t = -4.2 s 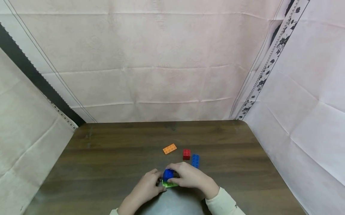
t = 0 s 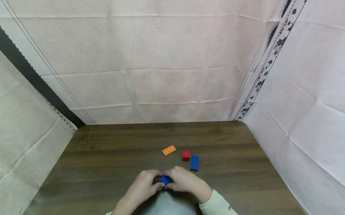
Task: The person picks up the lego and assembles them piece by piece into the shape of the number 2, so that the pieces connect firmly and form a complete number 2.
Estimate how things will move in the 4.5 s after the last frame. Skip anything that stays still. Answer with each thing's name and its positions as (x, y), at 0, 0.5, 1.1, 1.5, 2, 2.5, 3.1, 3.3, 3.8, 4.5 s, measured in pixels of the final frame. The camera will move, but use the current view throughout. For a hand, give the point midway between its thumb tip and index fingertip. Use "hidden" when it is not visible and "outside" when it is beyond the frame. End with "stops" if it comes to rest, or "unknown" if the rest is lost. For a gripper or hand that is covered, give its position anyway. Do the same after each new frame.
right hand: (162, 183) (162, 184) (163, 184) (163, 184) (164, 185) (163, 185) (162, 184) (165, 180) (176, 164) (194, 159)

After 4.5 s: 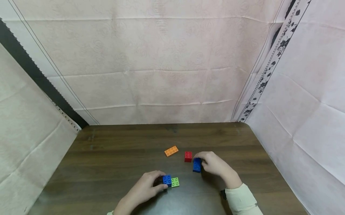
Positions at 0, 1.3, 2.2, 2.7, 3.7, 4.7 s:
long blue lego brick: (197, 165) (193, 168) (185, 169) (180, 171) (174, 176) (173, 177)
right hand: (196, 160) (191, 169) (182, 171) (177, 173) (171, 178) (169, 179)

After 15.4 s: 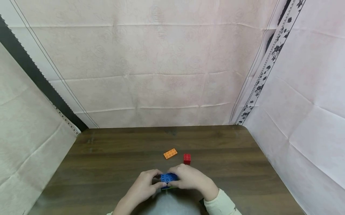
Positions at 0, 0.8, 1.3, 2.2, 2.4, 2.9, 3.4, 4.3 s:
right hand: (165, 181) (166, 179) (167, 178) (172, 159) (172, 156) (177, 155) (181, 160) (182, 160)

